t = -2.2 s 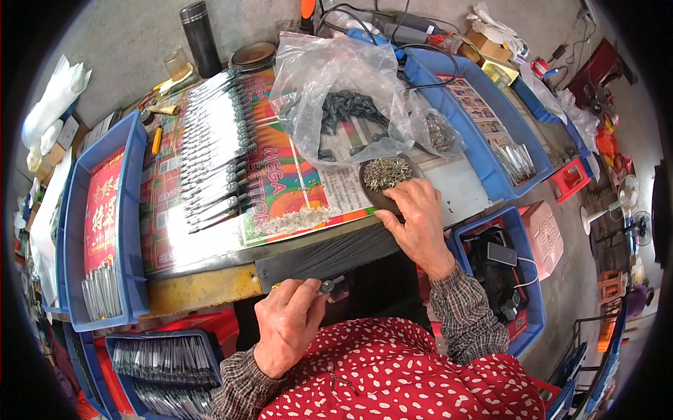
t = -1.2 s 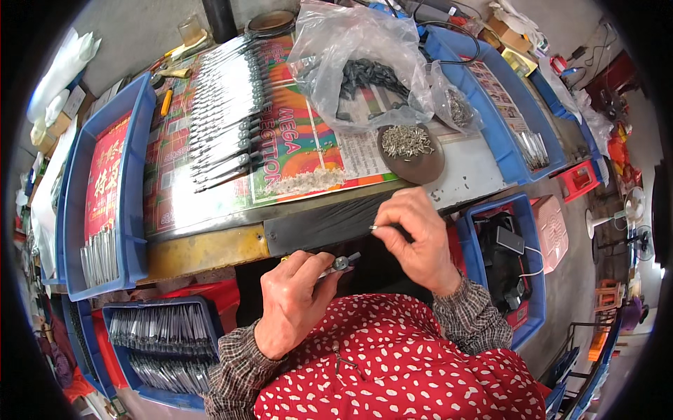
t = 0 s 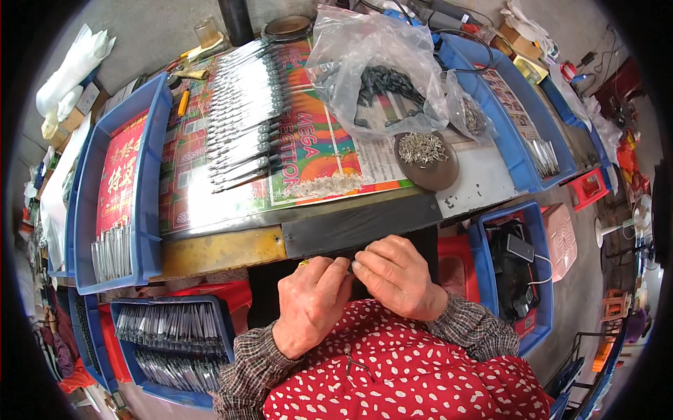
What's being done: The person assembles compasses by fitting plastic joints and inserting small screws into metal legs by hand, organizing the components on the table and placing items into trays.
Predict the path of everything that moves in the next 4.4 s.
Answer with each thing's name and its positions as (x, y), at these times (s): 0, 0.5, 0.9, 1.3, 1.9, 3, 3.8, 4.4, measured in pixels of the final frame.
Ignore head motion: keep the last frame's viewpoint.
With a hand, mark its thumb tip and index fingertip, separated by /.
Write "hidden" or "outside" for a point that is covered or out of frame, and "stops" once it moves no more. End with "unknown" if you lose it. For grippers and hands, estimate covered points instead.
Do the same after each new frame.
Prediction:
metal compass with dark plastic head: (348, 269) (349, 265) (350, 261) (350, 262) (348, 263) (276, 180) (254, 184) (254, 184)
left hand: (343, 277)/(345, 260) (343, 272)/(345, 255) (343, 273)/(347, 255) (343, 269)/(346, 254) (343, 271)/(347, 252) (267, 185)/(270, 173) (141, 212)/(142, 203) (130, 231)/(129, 222)
right hand: (366, 281)/(359, 263) (369, 266)/(368, 246) (358, 257)/(355, 254) (356, 258)/(354, 250) (354, 254)/(352, 253) (374, 243)/(368, 231) (376, 238)/(371, 234) (374, 244)/(369, 240)

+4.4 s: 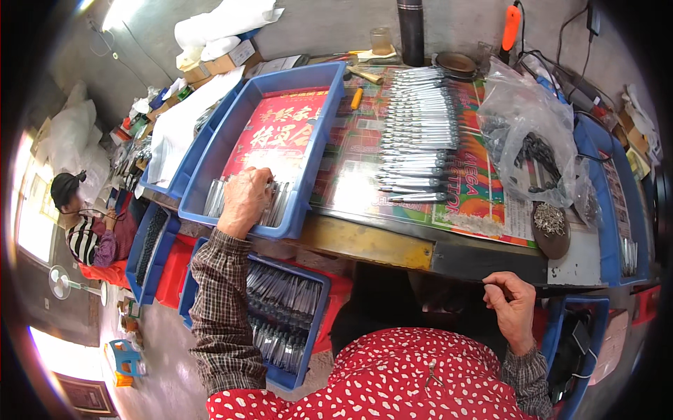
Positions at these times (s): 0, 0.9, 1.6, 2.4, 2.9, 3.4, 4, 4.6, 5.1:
metal compass leg: hidden hidden hidden hidden (355, 233) (383, 244) (449, 283) (466, 295) (467, 296)
metal compass leg: hidden hidden hidden hidden hidden (625, 224) (516, 279) (472, 297) (472, 298)
left hand: (266, 188)/(267, 179) (242, 175)/(243, 168) (251, 151)/(252, 137) (331, 183)/(336, 172) (360, 205)/(363, 195) (385, 231)/(394, 214) (456, 278)/(456, 266) (472, 289)/(472, 284) (474, 291)/(473, 285)
right hand: (489, 286)/(486, 281) (590, 253)/(591, 251) (612, 240)/(611, 234) (606, 244)/(608, 233) (609, 253)/(612, 248) (621, 228)/(625, 223) (505, 292)/(511, 277) (464, 303)/(471, 264) (465, 304)/(471, 265)

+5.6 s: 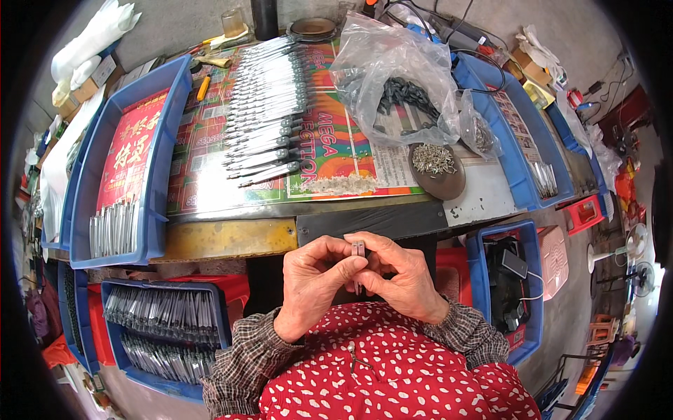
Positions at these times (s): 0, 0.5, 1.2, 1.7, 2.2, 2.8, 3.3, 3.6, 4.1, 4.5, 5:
metal compass leg: (354, 267) (353, 266) (351, 237) (347, 230) (350, 264) (349, 239) (330, 246) (327, 246) (331, 245) (338, 251) (344, 264)
metal compass leg: (362, 267) (359, 266) (359, 237) (354, 232) (355, 267) (352, 243) (332, 250) (328, 250) (333, 249) (340, 255) (346, 268)
dark plastic compass joint: hidden hidden hidden hidden hidden hidden hidden (425, 131) (425, 121) (409, 180) (377, 248)
left hand: (359, 259)/(357, 253) (356, 260)/(357, 252) (351, 223)/(355, 217) (351, 215)/(355, 212) (360, 254)/(360, 249) (360, 244)/(358, 227) (342, 250)/(342, 236) (338, 248)/(338, 233) (342, 252)/(339, 237) (346, 258)/(346, 242) (352, 269)/(353, 253)
right hand: (356, 275)/(348, 232) (355, 275)/(347, 232) (351, 244)/(342, 191) (355, 232)/(346, 185) (372, 252)/(365, 238) (371, 236)/(368, 222) (435, 128)/(436, 126) (429, 134)/(432, 129) (426, 124)/(428, 119) (408, 187)/(408, 167) (386, 243)/(374, 236)

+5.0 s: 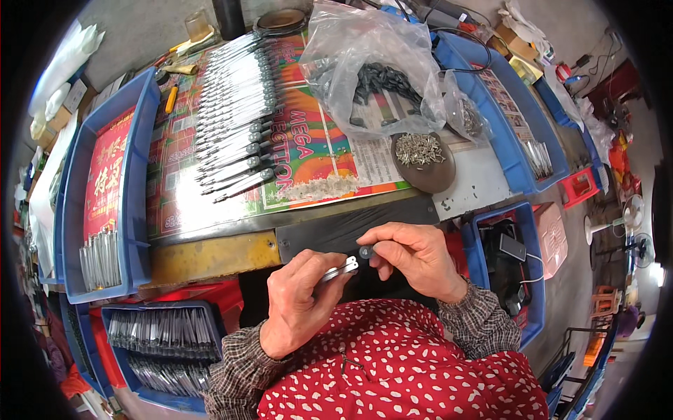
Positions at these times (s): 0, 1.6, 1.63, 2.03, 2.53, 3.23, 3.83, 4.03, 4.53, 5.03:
metal compass leg: (332, 272) (339, 286) (339, 286) (339, 287) (342, 284) (339, 282) (334, 270) stops
metal compass leg: (334, 276) (341, 288) (341, 288) (341, 289) (341, 287) (341, 284) (336, 272) stops
dark plastic compass joint: (366, 252) (356, 276) (356, 277) (357, 277) (355, 276) (355, 273) (351, 261) (348, 258) stops
left hand: (342, 275)/(341, 260) (349, 286)/(348, 272) (349, 287)/(348, 272) (348, 287)/(348, 274) (347, 283)/(345, 270) (345, 282)/(346, 267) (339, 270)/(338, 257) (336, 271)/(335, 255) stops
right hand: (374, 247)/(361, 239) (361, 271)/(353, 267) (361, 271)/(353, 267) (362, 275)/(352, 269) (360, 275)/(351, 266) (361, 271)/(352, 263) (416, 203)/(422, 191) (420, 190)/(427, 173) (410, 191)/(420, 169) (412, 189)/(420, 175)

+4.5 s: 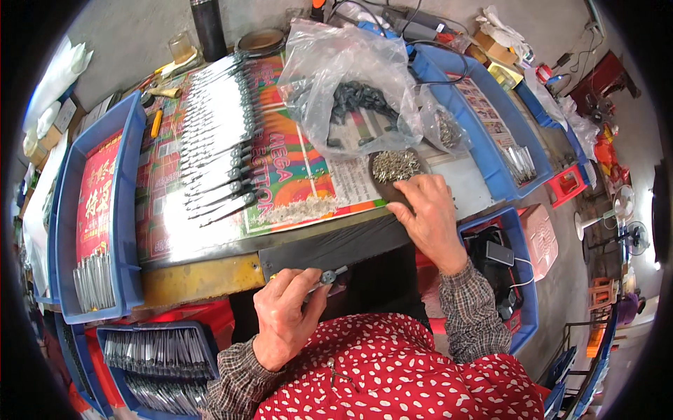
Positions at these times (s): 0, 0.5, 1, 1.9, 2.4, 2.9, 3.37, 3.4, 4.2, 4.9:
small silver screw: hidden hidden (367, 244) (330, 283) hidden hidden hidden hidden hidden hidden
right hand: (390, 206)/(399, 184) (392, 204)/(399, 191) (373, 245)/(376, 238) (338, 288)/(339, 279) (340, 296)/(335, 285) (337, 291)/(336, 270) (332, 285)/(332, 277) (332, 285)/(332, 277) (332, 283)/(331, 279) (378, 229)/(382, 217)

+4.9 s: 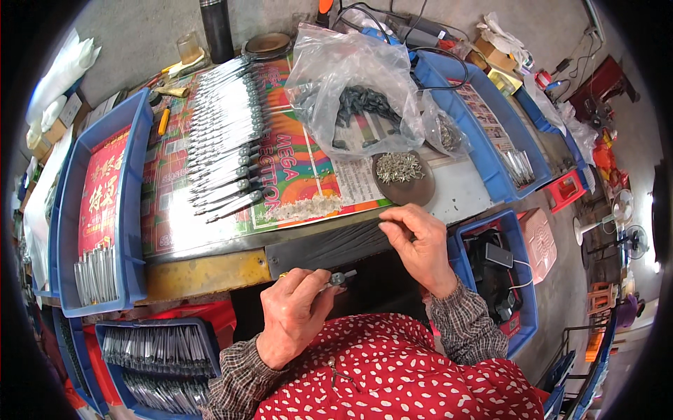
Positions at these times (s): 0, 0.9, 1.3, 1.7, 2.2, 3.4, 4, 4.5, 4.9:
right hand: (381, 228)/(385, 216) (387, 207)/(395, 185) (387, 206)/(393, 186) (386, 207)/(392, 185) (385, 205)/(388, 185) (386, 203)/(389, 181) (388, 202)/(392, 192) (398, 200)/(398, 197) (399, 201)/(396, 196)

